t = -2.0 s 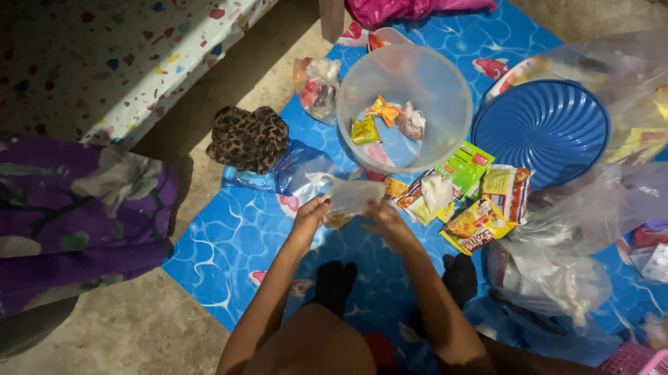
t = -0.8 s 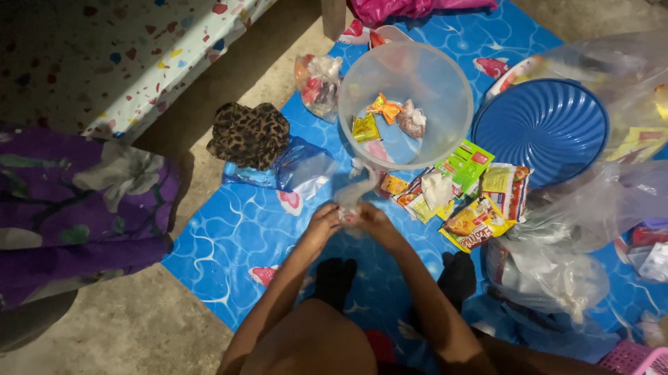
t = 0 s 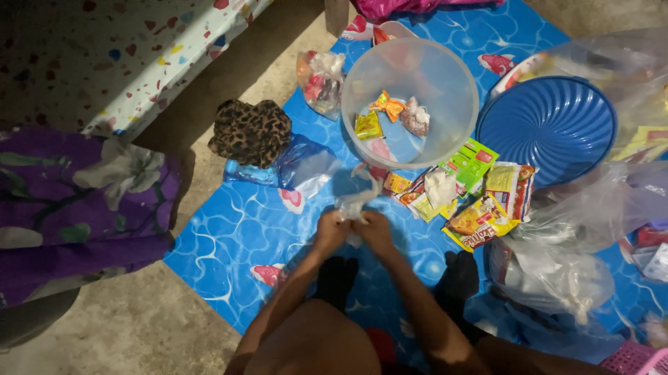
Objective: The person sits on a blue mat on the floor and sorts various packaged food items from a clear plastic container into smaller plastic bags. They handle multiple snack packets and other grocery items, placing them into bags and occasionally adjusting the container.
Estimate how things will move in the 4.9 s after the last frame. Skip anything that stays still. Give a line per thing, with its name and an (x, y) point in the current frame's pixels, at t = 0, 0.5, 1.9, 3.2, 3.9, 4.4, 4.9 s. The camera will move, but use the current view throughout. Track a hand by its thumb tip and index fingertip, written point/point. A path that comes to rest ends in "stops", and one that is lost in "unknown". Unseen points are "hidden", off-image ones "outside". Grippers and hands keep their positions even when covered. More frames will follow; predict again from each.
left hand: (349, 220)/(352, 218) (342, 230)/(339, 227) (335, 205)/(330, 200) (325, 200)/(321, 197) (330, 208)/(328, 201) (328, 204)/(325, 204) (334, 200)/(333, 199)
right hand: (354, 223)/(353, 222) (368, 223)/(373, 223) (381, 210)/(376, 195) (351, 214)/(352, 207) (345, 222)/(351, 201) (343, 221)/(353, 203) (366, 210)/(375, 186)

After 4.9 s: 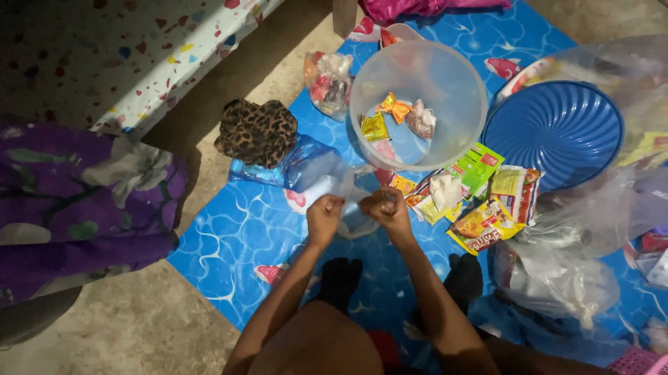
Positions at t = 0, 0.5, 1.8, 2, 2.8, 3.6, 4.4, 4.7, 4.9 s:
left hand: (340, 202)/(339, 201) (351, 210)/(355, 210) (345, 205)/(346, 213) (345, 209)/(348, 207) (351, 205)/(337, 211) (343, 201)/(336, 213) (317, 191)/(305, 211) (326, 204)/(321, 217) (330, 214)/(327, 221)
right hand: (372, 212)/(381, 189) (373, 209)/(369, 193) (359, 214)/(361, 204) (370, 211)/(372, 199) (373, 210)/(358, 202) (351, 218)/(367, 203) (355, 219)/(355, 219) (340, 238)/(344, 221) (336, 240)/(342, 221)

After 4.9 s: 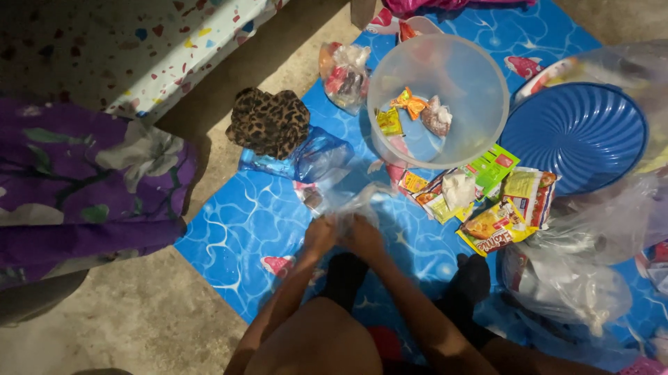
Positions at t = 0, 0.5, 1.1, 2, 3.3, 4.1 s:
left hand: (334, 213)/(330, 220) (332, 217)/(339, 219) (332, 207)/(344, 208) (341, 213)/(345, 210) (348, 214)/(352, 213) (348, 216)/(348, 212)
right hand: (339, 239)/(346, 221) (340, 232)/(347, 221) (359, 213)/(359, 209) (360, 215)/(359, 211) (356, 219)/(355, 213) (363, 216)/(359, 210)

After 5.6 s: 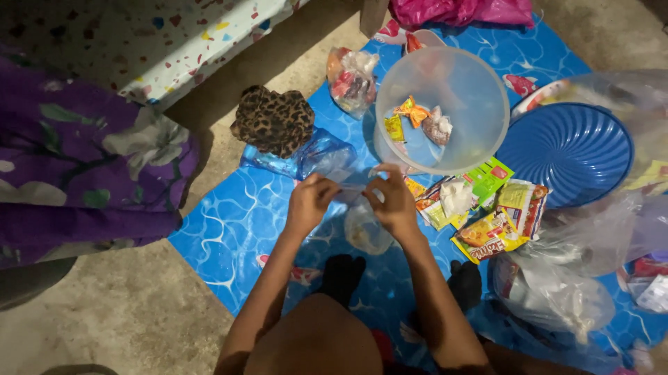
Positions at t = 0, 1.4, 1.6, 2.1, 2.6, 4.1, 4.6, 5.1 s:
small clear bag of brown spice: (348, 187) (339, 189) (336, 203) (338, 209) (346, 208) stops
left hand: (336, 190)/(337, 188) (321, 199)/(324, 195) (336, 212)/(331, 197) (341, 218)/(340, 207) (339, 216)/(342, 211) (341, 206)/(341, 197) (347, 211)/(348, 199) (350, 217)/(351, 206)
right hand: (365, 195)/(370, 189) (345, 206)/(355, 181) (337, 210)/(337, 202) (352, 202)/(348, 197) (368, 195)/(362, 192) (363, 198)/(354, 204) (361, 199)/(355, 205) (360, 211)/(350, 200)

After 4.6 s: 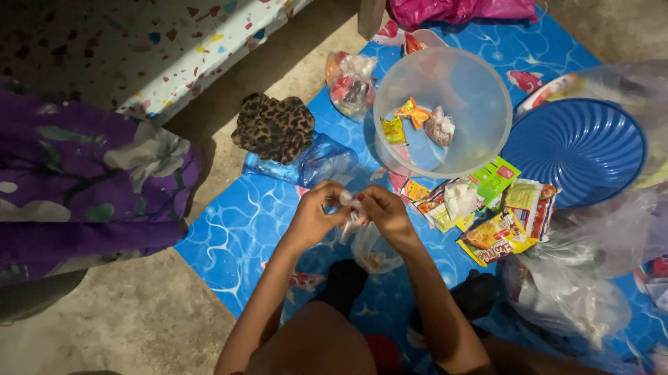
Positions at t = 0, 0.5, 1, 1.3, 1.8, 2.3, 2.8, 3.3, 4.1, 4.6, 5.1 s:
small clear bag of brown spice: (352, 211) (350, 210) (351, 220) (359, 229) (354, 235) (361, 229) (359, 234) (360, 233) (367, 232) (364, 227) (370, 225)
left hand: (348, 211)/(349, 199) (352, 217)/(352, 206) (351, 219)/(353, 205) (356, 222)/(355, 215) (350, 220)/(351, 216) (356, 215)/(360, 210) (355, 220)/(353, 216) (355, 215)/(350, 204) (360, 224)/(360, 213) (355, 216)/(351, 206) (361, 220)/(362, 210)
right hand: (362, 198)/(356, 204) (361, 211)/(350, 201) (360, 214)/(356, 202) (363, 223)/(360, 212) (359, 230)/(361, 219) (362, 218)/(368, 210) (365, 226)/(365, 215) (365, 223)/(362, 211) (373, 221)/(371, 214) (377, 221)/(367, 213) (379, 219)/(370, 209)

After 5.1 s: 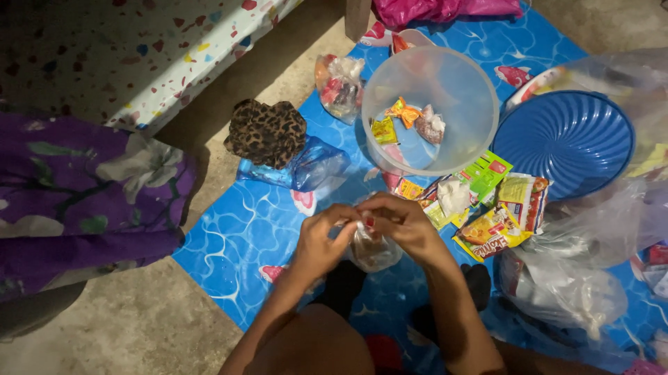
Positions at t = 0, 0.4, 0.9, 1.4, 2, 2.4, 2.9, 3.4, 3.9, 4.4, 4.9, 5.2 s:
clear plastic bag with handles: (376, 255) (376, 255) (376, 255) (376, 255) (376, 255) (371, 240) (368, 232) (368, 189) stops
small clear bag of brown spice: (366, 229) (368, 223) (376, 200) (420, 138) stops
small bag of white powder: (453, 195) (453, 195) (453, 195) (453, 195) (453, 195) (453, 195) (453, 195) (453, 195) (457, 191) (430, 199) (442, 209) (459, 185)
round clear plastic container: (430, 111) (430, 111) (430, 111) (430, 111) (430, 111) (430, 111) (430, 111) (430, 111) (430, 111) (430, 111) (418, 113) (418, 143)
left hand: (356, 223)/(355, 214) (369, 228)/(363, 215) (374, 214)/(370, 196) (386, 199)/(387, 187) (382, 216)/(382, 206) (350, 218)/(342, 214) (359, 238)/(344, 224) (355, 208)/(329, 188) (379, 210)/(382, 200) (398, 200)/(391, 181) (379, 158)/(369, 157) (384, 197)/(375, 180)
right hand: (373, 222)/(364, 213) (374, 211)/(369, 213) (396, 199)/(390, 196) (454, 176)/(449, 171) (397, 201)/(395, 196) (366, 220)/(369, 205) (374, 233)/(388, 208) (403, 209)/(400, 207) (428, 204)/(437, 196) (430, 209)/(442, 198) (455, 215)/(458, 191) (470, 197)/(477, 172)

